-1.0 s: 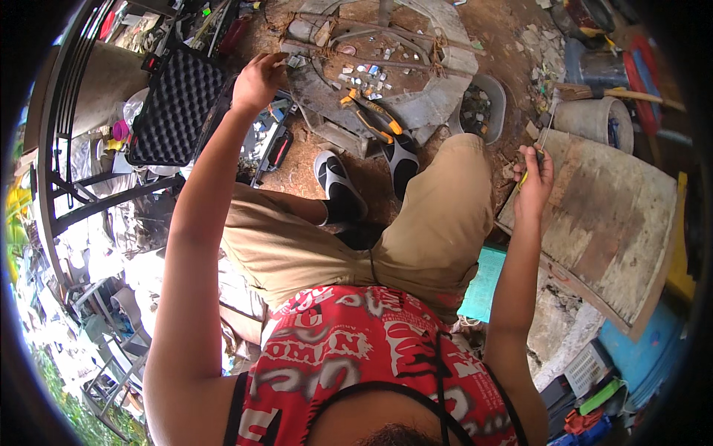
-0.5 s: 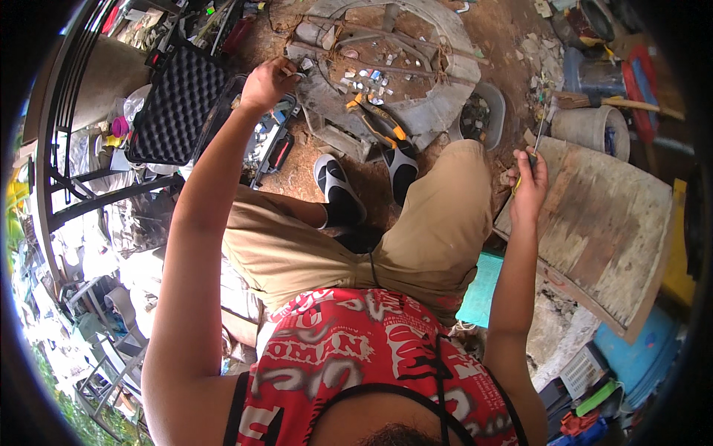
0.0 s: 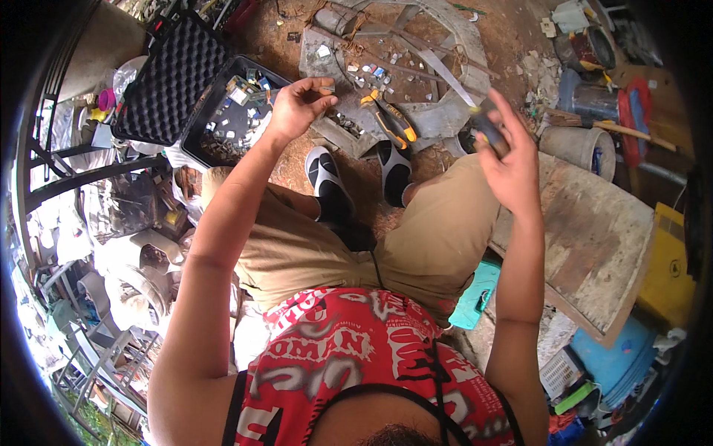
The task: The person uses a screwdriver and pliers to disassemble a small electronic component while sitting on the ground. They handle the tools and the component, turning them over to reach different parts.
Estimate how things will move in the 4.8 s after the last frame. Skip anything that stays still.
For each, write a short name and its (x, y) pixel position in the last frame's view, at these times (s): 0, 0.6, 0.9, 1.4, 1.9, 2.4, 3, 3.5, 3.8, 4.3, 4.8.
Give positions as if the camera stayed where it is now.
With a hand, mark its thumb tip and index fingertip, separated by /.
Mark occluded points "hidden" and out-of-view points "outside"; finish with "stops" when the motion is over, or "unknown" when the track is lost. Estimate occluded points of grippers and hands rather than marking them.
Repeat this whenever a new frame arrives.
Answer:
yellow and black screwdriver: (474, 109) (358, 62) (346, 64) (341, 62) (338, 63) (345, 59) (359, 66) (356, 71) (357, 65) (361, 74) (357, 81)
orange and black pliers: (388, 116) (388, 116) (388, 116) (388, 116) (388, 116) (388, 116) (381, 110) outside (386, 36) (366, 73) (370, 105)
small green circuit board: (326, 89) (330, 102) (329, 104) (330, 103) (330, 102) (329, 98) hidden hidden hidden hidden hidden
left hand: (331, 96)/(329, 87) (344, 105)/(336, 98) (345, 106)/(338, 98) (345, 105)/(338, 98) (344, 105)/(337, 98) (345, 101)/(336, 93) (345, 99)/(335, 99) (345, 97)/(334, 98) (350, 98)/(338, 98) (348, 98)/(336, 98) (339, 98)/(326, 96)
right hand: (485, 137)/(493, 95) (356, 70)/(365, 39) (346, 72)/(342, 40) (348, 72)/(330, 38) (349, 75)/(325, 43) (341, 65)/(312, 29) (376, 132)/(401, 90) (454, 34)/outside (393, 77)/(422, 14) (386, 102)/(397, 35) (372, 126)/(387, 94)

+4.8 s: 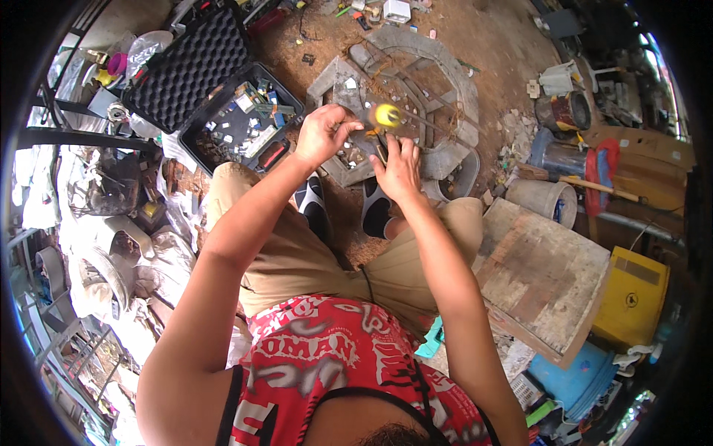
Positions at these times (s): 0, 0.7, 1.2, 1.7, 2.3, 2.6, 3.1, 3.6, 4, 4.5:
yellow and black screwdriver: (379, 118) (408, 252) (401, 283) (405, 281) (394, 277) (396, 286) (398, 289) (405, 289) (442, 276) (393, 238)
orange and black pliers: (377, 140) (394, 165) stops
small green circuit board: hidden (315, 190) (322, 239) (330, 242) (323, 227) (326, 226) (323, 212) (318, 214) (351, 226) (360, 241)
left hand: (360, 129)/(349, 125) (335, 204)/(338, 185) (316, 235)/(323, 233) (327, 243)/(332, 234) (323, 241)/(326, 209) (325, 234)/(331, 210) (333, 228)/(323, 184) (330, 226)/(323, 192) (353, 247)/(355, 195) (357, 253)/(365, 217)
right hand: (375, 159)/(394, 134) (422, 279)/(421, 240) (410, 294)/(412, 272) (414, 291)/(414, 272) (400, 290)/(401, 266) (406, 297)/(405, 275) (408, 304)/(407, 282) (413, 303)/(411, 281) (426, 294)/(433, 265) (381, 249)/(388, 231)

